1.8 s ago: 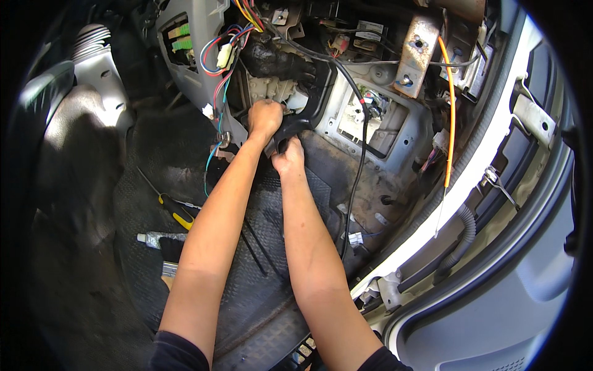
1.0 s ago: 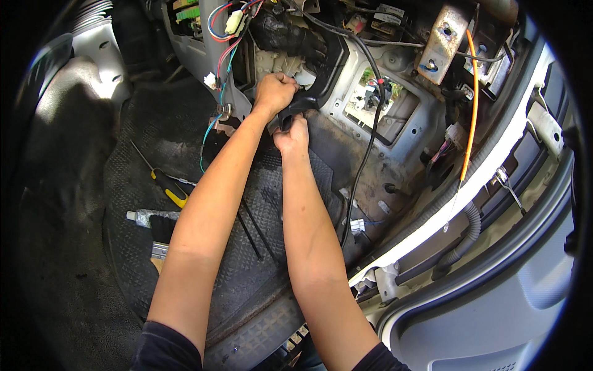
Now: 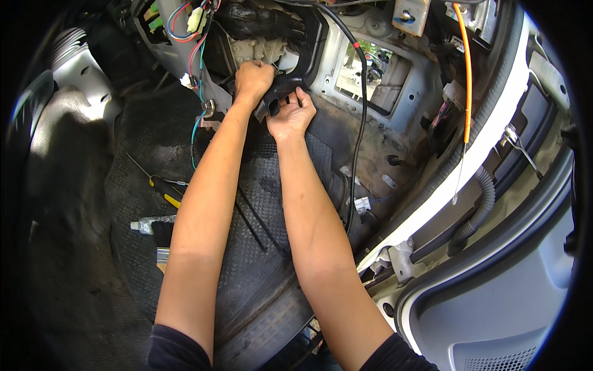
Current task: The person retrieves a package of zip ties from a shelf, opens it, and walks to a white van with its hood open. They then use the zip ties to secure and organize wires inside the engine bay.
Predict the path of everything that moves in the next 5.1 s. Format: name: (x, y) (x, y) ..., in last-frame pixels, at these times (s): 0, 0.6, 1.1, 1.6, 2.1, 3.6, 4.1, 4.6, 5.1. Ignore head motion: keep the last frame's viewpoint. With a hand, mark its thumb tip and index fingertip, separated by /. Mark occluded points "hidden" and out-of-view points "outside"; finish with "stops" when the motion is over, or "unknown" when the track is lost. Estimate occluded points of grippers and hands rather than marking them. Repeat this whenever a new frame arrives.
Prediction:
left hand: (267, 69)/(269, 71) (267, 68)/(267, 70) (280, 69)/(265, 71) (288, 93)/(265, 71) (283, 89)/(266, 72) (279, 87)/(268, 76) (278, 88)/(268, 76) (280, 89)/(259, 76) (285, 90)/(263, 72)
right hand: (298, 89)/(288, 82) (293, 83)/(286, 78) (290, 83)/(282, 79) (295, 90)/(287, 81) (276, 90)/(271, 82) (268, 89)/(269, 78) (268, 88)/(272, 77) (271, 94)/(274, 82) (279, 94)/(271, 85)

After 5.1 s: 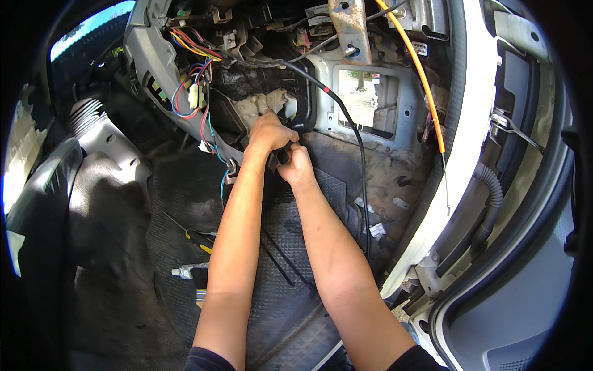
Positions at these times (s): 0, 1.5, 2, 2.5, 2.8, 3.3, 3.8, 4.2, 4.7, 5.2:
black zip tie: (284, 256) (271, 232) (340, 163) (325, 134) (320, 133) (314, 128) (320, 126) (329, 132) stops
left hand: (294, 136)/(271, 122) (259, 91)/(265, 93) (277, 108)/(273, 115) (280, 107)/(279, 114) (274, 100)/(275, 113) (271, 97)/(278, 110) (271, 99)/(280, 112) (281, 101)/(292, 117) (282, 97)/(289, 116) (282, 99)/(288, 114)
right hand: (291, 139)/(282, 132) (277, 241)/(285, 237) (340, 179)/(345, 178) (332, 152)/(337, 150) (331, 139)/(333, 134) (328, 129)/(323, 127) (333, 126)/(330, 127) (346, 130)/(343, 137) (352, 129)/(357, 134) (354, 129)/(362, 128)

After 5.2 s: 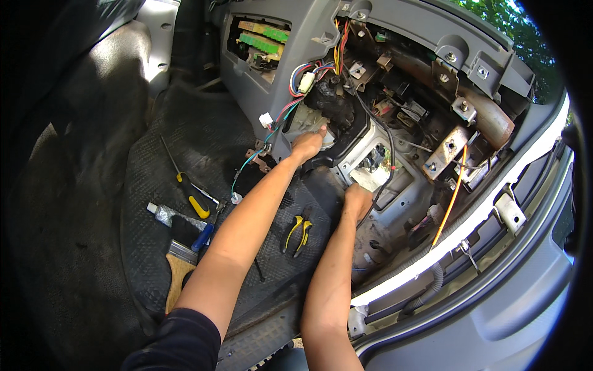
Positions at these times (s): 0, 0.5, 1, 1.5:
left hand: (324, 125)/(313, 137) (324, 125)/(313, 139) (316, 145)/(311, 144) (314, 145)/(310, 144)
right hand: (357, 187)/(359, 189) (348, 184)/(349, 185) (350, 186)/(351, 193) (341, 184)/(333, 182)

